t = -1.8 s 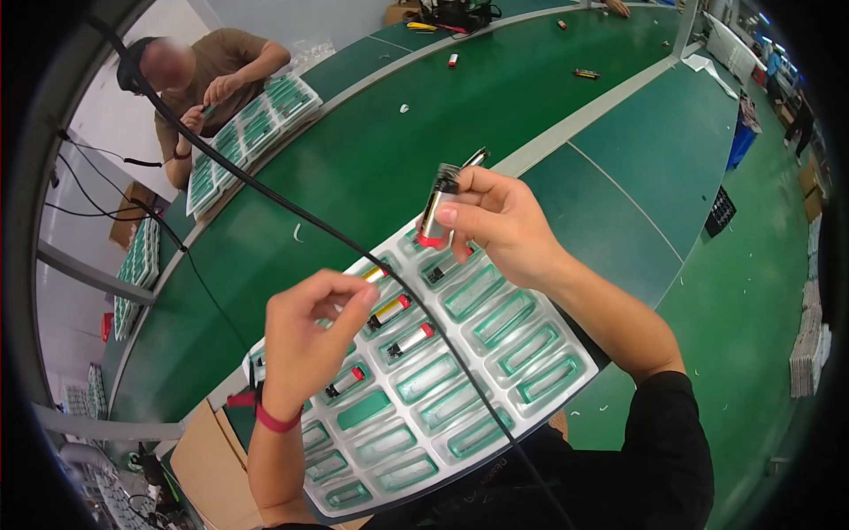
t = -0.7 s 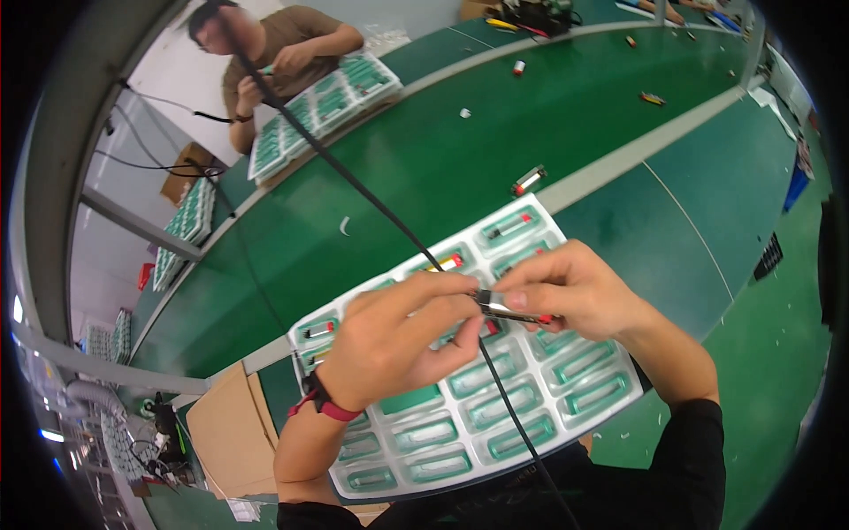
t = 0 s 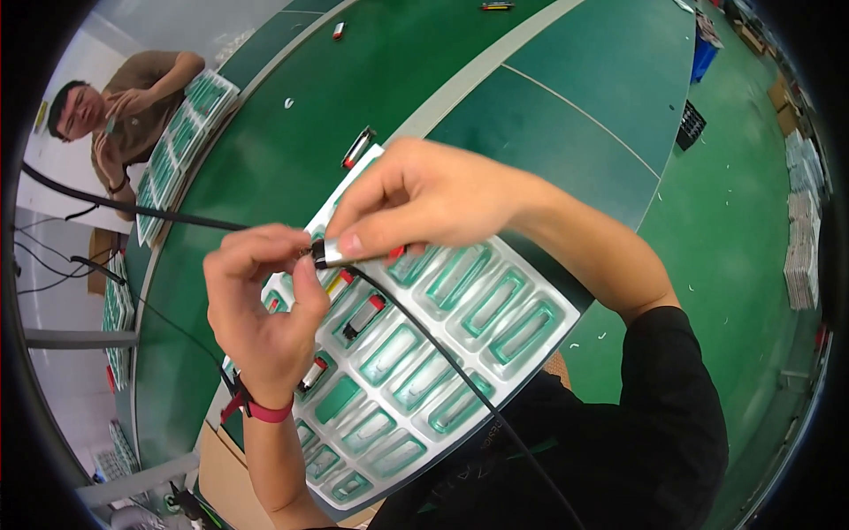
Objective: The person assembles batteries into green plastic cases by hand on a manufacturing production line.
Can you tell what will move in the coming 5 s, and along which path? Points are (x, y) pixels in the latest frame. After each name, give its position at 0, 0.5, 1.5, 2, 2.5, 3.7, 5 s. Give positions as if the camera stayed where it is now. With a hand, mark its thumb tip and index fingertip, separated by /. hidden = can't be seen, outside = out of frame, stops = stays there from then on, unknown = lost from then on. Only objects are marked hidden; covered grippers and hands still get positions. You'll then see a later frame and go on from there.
silver battery with red end: (348, 250) (367, 110) (258, 351) (255, 332) (258, 327) (264, 339) hidden
green plastic case: (414, 264) (414, 264) (200, 387) (215, 375) (234, 386) (267, 341) (274, 345)
left hand: (311, 263)/(276, 243) (407, 267)/(388, 254) (244, 403)/(198, 355) (221, 389)/(208, 356) (199, 383)/(214, 344) (279, 361)/(242, 322) (266, 364)/(259, 341)
right hand: (346, 252)/(336, 257) (369, 96)/(359, 119) (264, 350)/(236, 331) (260, 332)/(243, 308) (263, 319)/(257, 303) (274, 339)/(261, 307) (291, 350)/(282, 329)

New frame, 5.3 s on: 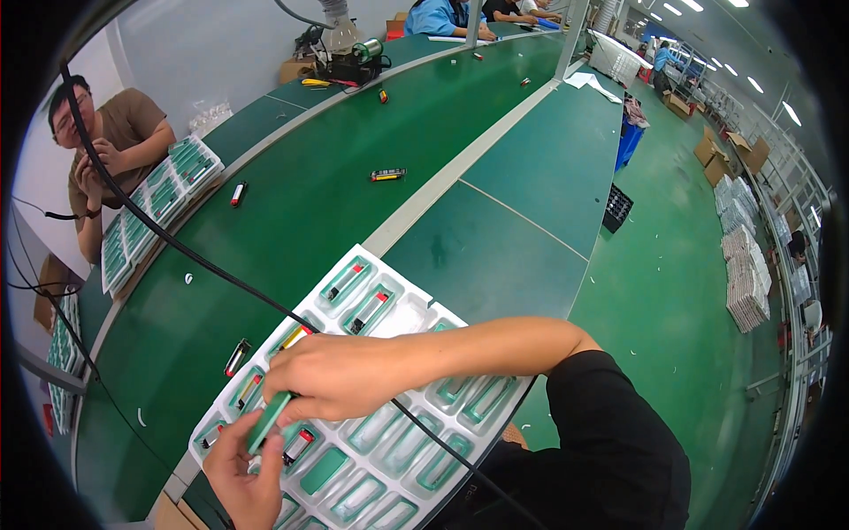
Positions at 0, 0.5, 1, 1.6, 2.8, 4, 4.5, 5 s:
silver battery with red end: hidden hidden (450, 344) (384, 339) stops
green plastic case: (269, 420) (263, 427) (454, 333) (389, 337) stops
silver battery with red end: (387, 175) (387, 175) (387, 175) (387, 175) (289, 385) (296, 391) (295, 322) (268, 380)
left hand: (267, 441)/(254, 418) (264, 434)/(249, 412) (223, 450)/(215, 423) (177, 456)/(175, 442) (231, 453)/(212, 436) (220, 486)/(207, 477) (291, 525)/(272, 505) (282, 523)/(274, 508)
right hand: (296, 422)/(287, 404) (292, 423)/(280, 401) (469, 336)/(451, 319) (408, 295)/(397, 285) (295, 419)/(277, 406) (302, 429)/(264, 404) (296, 368)/(262, 341) (287, 401)/(271, 373)

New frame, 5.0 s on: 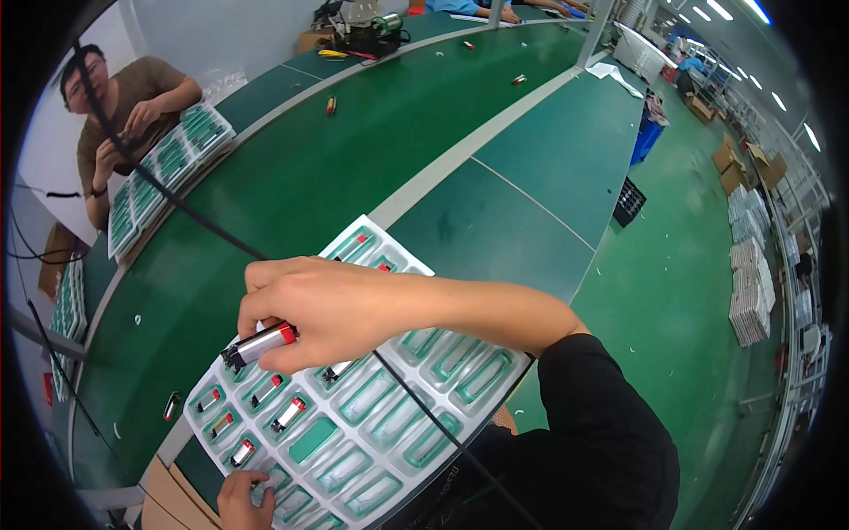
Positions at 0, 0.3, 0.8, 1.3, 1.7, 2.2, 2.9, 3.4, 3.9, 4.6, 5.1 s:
silver battery with red end: (260, 344) (254, 341) (290, 328) (262, 339) (251, 346) (217, 322) (266, 369) (273, 375) (257, 381) hidden hidden
green plastic case: (269, 478) (212, 493) (149, 435) (188, 468) (170, 464) (180, 402) (233, 384) (245, 384) (244, 384) (251, 387) (251, 408)
yellow and silver battery with red end: (172, 405) (172, 405) (160, 425) (198, 453) (196, 463) stops
left hand: (266, 492)/(260, 476) (212, 489)/(205, 480) (165, 428)/(154, 421) (196, 463)/(186, 452) (158, 453)/(159, 430) (192, 423)/(158, 379) (259, 406)/(219, 390) (266, 405)/(227, 390) (271, 408)/(231, 390) (254, 402)/(244, 376) (255, 421)/(238, 389)
right hand: (276, 364)/(262, 336) (268, 364)/(254, 337) (291, 353)/(275, 328) (281, 354)/(263, 332) (265, 366)/(249, 343) (240, 332)/(229, 318) (274, 372)/(250, 343) (286, 378)/(269, 353) (267, 375)/(265, 345) (272, 386)/(263, 365) (292, 404)/(289, 383)

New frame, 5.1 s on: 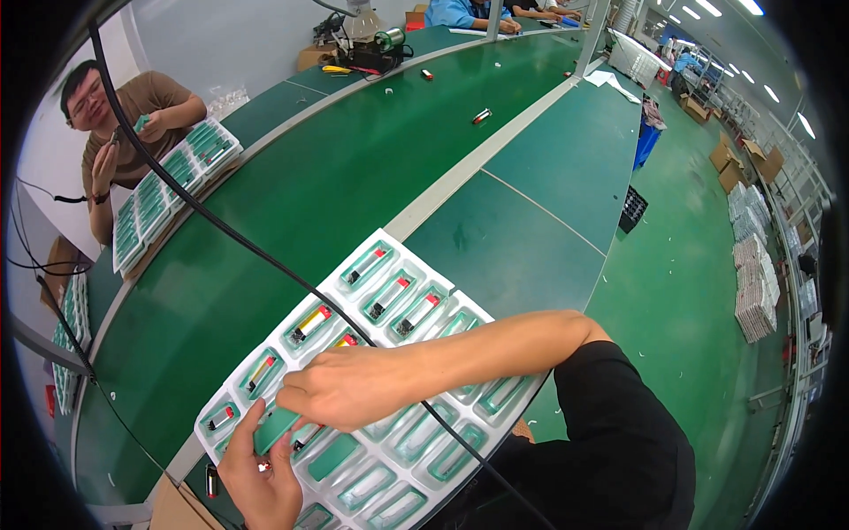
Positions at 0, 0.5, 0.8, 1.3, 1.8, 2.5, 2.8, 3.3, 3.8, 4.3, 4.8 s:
silver battery with red end: hidden (256, 420) (273, 434) (284, 476) (293, 502) (274, 499) hidden hidden hidden hidden hidden
green plastic case: (276, 427) (267, 428) (280, 442) (315, 432) (291, 504) (274, 500) hidden hidden hidden hidden hidden
yellow and silver battery with red end: (212, 481) (212, 481) (212, 481) (212, 481) (212, 481) (192, 469) (266, 418) (295, 425) (321, 434) (305, 432) (301, 447)
left hand: (276, 440)/(258, 407) (253, 428)/(220, 415) (265, 432)/(226, 425) (284, 464)/(255, 443) (287, 514)/(271, 505) (200, 473)/(152, 446) (282, 432)/(220, 407) (280, 437)/(265, 413) (279, 461)/(280, 453) (279, 456)/(265, 455) (275, 461)/(260, 462)
right hand: (315, 421)/(312, 399) (317, 410)/(282, 402) (319, 419)/(289, 425) (344, 438)/(303, 413) (360, 401)/(330, 376) (323, 460)/(305, 423) (280, 429)/(275, 410) (287, 424)/(294, 421) (303, 439)/(317, 445) (298, 439)/(302, 435) (299, 450)/(300, 448)

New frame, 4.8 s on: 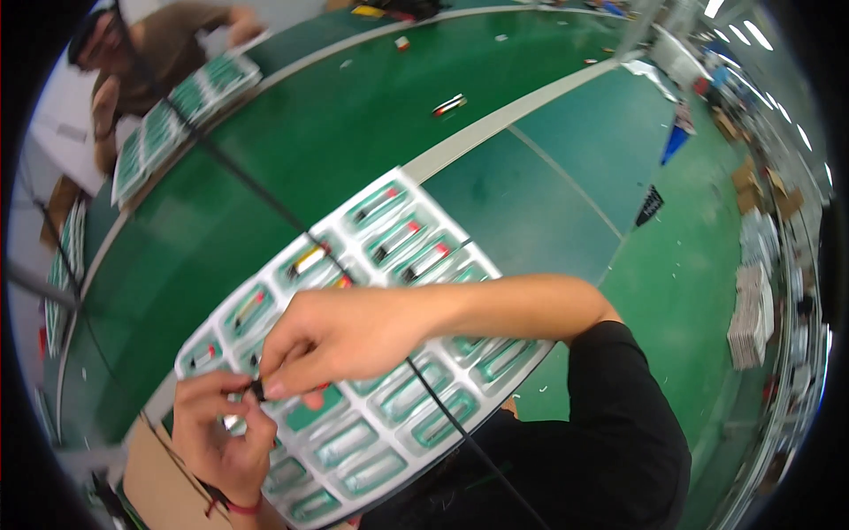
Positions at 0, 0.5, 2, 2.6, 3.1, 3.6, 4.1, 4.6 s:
yellow and silver battery with red end: (281, 391) (276, 320) (269, 347) (267, 358) (275, 353) (262, 360) (259, 352) hidden
green plastic case: (310, 411) (310, 411) (229, 379) (244, 366) (247, 365) (247, 364) (250, 356) (243, 366)
left hand: (252, 402)/(234, 403) (306, 417)/(294, 398) (196, 388)/(222, 339) (277, 377)/(230, 367) (277, 375)/(236, 363) (282, 374)/(231, 374) (279, 366)/(229, 368) (232, 388)/(221, 351)
right hand: (279, 394)/(280, 391) (291, 331)/(262, 311) (284, 334)/(257, 298) (287, 359)/(275, 326) (294, 357)/(279, 322) (281, 361)/(274, 323) (272, 336)/(274, 303) (270, 366)/(250, 340)

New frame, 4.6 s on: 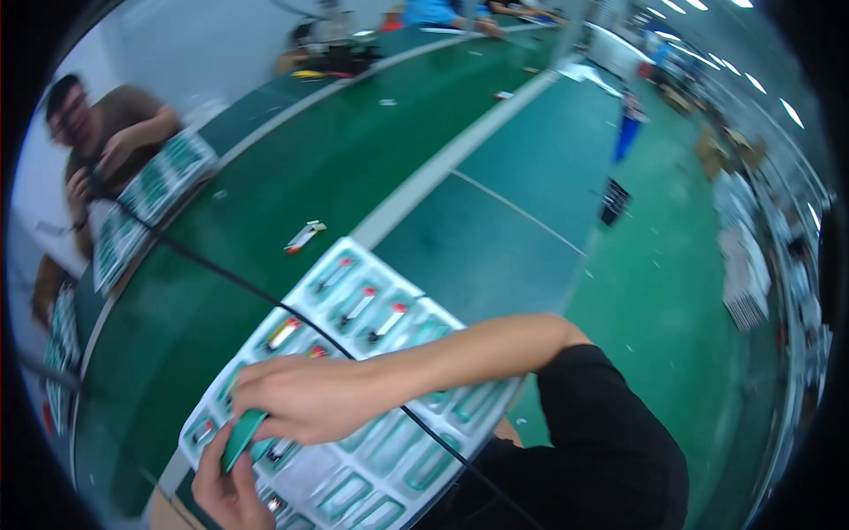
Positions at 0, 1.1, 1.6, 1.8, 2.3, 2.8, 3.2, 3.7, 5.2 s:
yellow and silver battery with red end: hidden (236, 456) (265, 478) (265, 486) (221, 432) (278, 466) (312, 481) (327, 460) (276, 486)
green plastic case: (243, 437) (238, 458) (269, 484) (274, 494) (237, 446) (251, 443) (308, 478) (326, 461) (277, 487)
yellow and silver battery with red end: (305, 237) (305, 237) (305, 237) (305, 237) (305, 237) (305, 237) (305, 237) (242, 305) (269, 425)
left hand: (238, 457)/(223, 427) (233, 463)/(190, 443) (273, 481)/(216, 478) (277, 492)/(224, 481) (231, 448)/(196, 439) (242, 451)/(214, 438) (299, 487)/(282, 478) (316, 471)/(306, 470) (279, 454)/(266, 457)
right hand: (266, 435)/(245, 415) (281, 449)/(262, 435) (294, 465)/(270, 478) (305, 469)/(273, 478) (274, 423)/(242, 417) (289, 427)/(257, 413) (283, 292)/(291, 277) (252, 301)/(244, 288) (285, 436)/(283, 409)

